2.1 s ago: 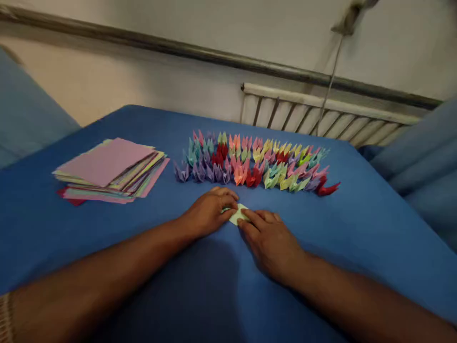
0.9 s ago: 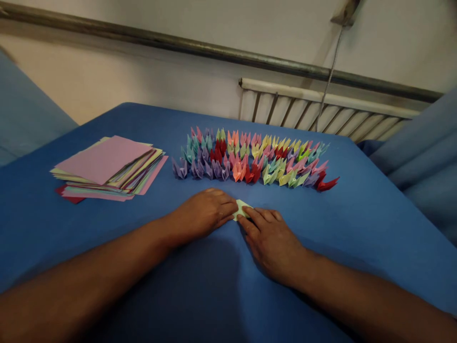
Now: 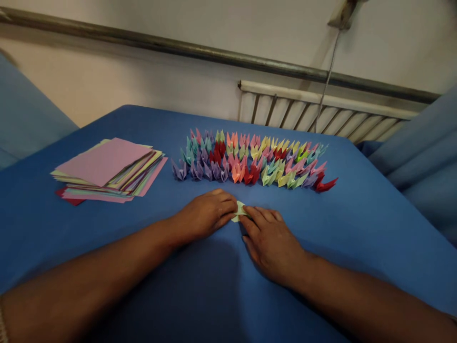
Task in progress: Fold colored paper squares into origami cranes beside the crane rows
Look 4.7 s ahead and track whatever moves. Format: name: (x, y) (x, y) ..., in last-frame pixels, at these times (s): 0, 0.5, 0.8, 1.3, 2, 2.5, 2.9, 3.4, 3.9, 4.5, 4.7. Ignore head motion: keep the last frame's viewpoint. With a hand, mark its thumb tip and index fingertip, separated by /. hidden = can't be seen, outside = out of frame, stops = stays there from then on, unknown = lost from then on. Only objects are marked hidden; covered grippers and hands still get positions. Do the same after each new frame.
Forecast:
pale green origami paper: (239, 211) (237, 210) (237, 210) (238, 212) (241, 213) (246, 199) (241, 209) (236, 209) stops
left hand: (237, 217)/(241, 215) (234, 206)/(236, 208) (236, 206)/(237, 199) (237, 210)/(236, 205) (236, 212)/(235, 211) (238, 203)/(237, 203) (232, 224)/(237, 218) (229, 222)/(231, 219) (231, 209)/(234, 199) (231, 210)/(233, 205) (232, 207)/(235, 201)
right hand: (245, 236)/(238, 217) (246, 227)/(239, 208) (245, 226)/(240, 210) (247, 220)/(243, 214) (246, 218)/(243, 205) (255, 208)/(249, 199) (250, 216)/(245, 216) (244, 229)/(236, 220) (245, 231)/(232, 219) stops

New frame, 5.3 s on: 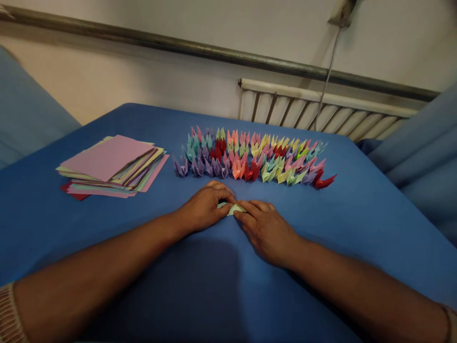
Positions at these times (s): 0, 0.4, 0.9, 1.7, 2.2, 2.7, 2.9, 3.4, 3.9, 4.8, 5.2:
left hand: (233, 204)/(237, 206) (235, 214)/(236, 212) (235, 216)/(237, 213) (233, 214)/(239, 214) (236, 214)/(238, 211) (235, 208)/(236, 209) (235, 207)/(236, 206) (234, 204)/(236, 203) (234, 202)/(237, 203) (236, 202)/(235, 202) (233, 204)/(231, 203)
right hand: (245, 225)/(232, 213) (245, 225)/(235, 213) (247, 224)/(239, 215) (249, 224)/(240, 216) (250, 222)/(239, 209) (248, 223)/(238, 212) (247, 223)/(237, 212) (238, 210)/(237, 209) (241, 218)/(238, 217) (243, 227)/(236, 214) (240, 224)/(237, 218)

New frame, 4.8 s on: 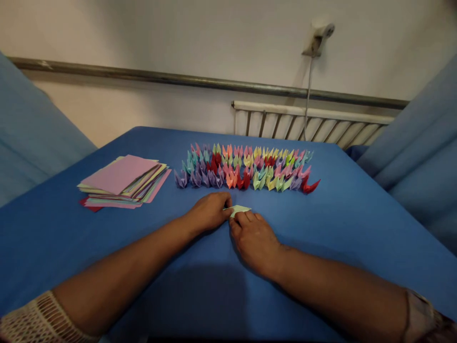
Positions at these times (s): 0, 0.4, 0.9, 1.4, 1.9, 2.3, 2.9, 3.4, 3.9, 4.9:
left hand: (230, 209)/(230, 210) (228, 212)/(227, 211) (229, 211)/(228, 209) (231, 212)/(231, 208) (228, 211)/(229, 212) (227, 210)/(229, 209) (227, 211)/(228, 212) (233, 205)/(226, 205) (239, 204)/(234, 202) (238, 203)/(234, 205)
right hand: (237, 232)/(231, 220) (233, 229)/(231, 225) (232, 231)/(231, 225) (233, 231)/(230, 222) (232, 232)/(228, 223) (233, 230)/(229, 223) (232, 229)/(228, 225) (232, 222)/(230, 224) (235, 204)/(239, 210) (238, 204)/(244, 201)

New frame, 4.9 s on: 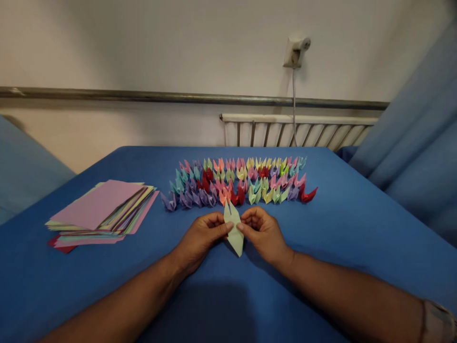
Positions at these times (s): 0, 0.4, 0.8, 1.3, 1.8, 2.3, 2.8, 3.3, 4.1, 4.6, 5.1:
right hand: (236, 226)/(242, 221) (238, 223)/(244, 230) (237, 223)/(245, 232) (238, 222)/(244, 229) (242, 220)/(245, 216) (238, 228)/(241, 227) (235, 226)/(239, 228) (238, 225)/(241, 232) (238, 224)/(246, 231) stops

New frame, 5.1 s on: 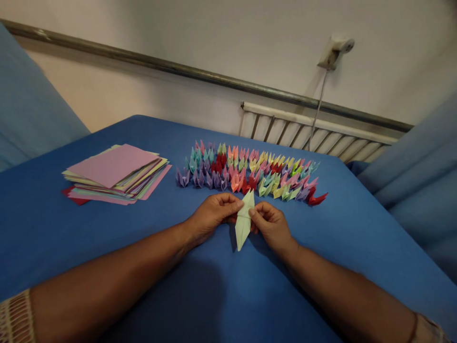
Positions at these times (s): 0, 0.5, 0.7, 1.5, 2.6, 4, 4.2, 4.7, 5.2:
pale green origami paper: (244, 219) (244, 219) (242, 219) (247, 209) (245, 212) (245, 211) (247, 213) (247, 213) (248, 200)
left hand: (246, 204)/(242, 209) (246, 206)/(242, 209) (246, 207)/(241, 209) (250, 217)/(250, 214) (249, 212)/(244, 211) (249, 213)/(247, 214) (249, 209)/(246, 213) (245, 209)/(246, 208) (246, 210)/(243, 212)
right hand: (248, 209)/(252, 218) (248, 209)/(252, 218) (246, 210)/(250, 218) (250, 208)/(253, 214) (250, 211)/(256, 207) (249, 212)/(253, 206) (251, 209)/(257, 204) (254, 210)/(251, 210) (248, 210)/(254, 212)

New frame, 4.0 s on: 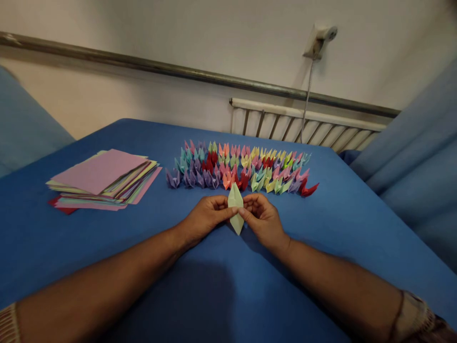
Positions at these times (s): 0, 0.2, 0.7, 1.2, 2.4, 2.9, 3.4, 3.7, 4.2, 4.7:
pale green origami paper: (236, 209) (238, 210) (238, 210) (239, 197) (237, 205) (237, 206) (233, 201) (231, 200) (239, 199) (237, 202)
left hand: (240, 210)/(239, 211) (240, 206)/(237, 211) (236, 207)/(237, 205) (237, 207)/(234, 210) (241, 214)/(235, 209) (244, 215)/(236, 213) (236, 209)/(237, 204) stops
right hand: (239, 209)/(244, 203) (241, 206)/(248, 201) (244, 206)/(242, 206) (239, 208)/(245, 209) (240, 206)/(244, 208) (240, 207)/(244, 210) (247, 215)/(242, 209) (245, 215)/(238, 208) (242, 205)/(243, 209) (242, 209)/(242, 212)

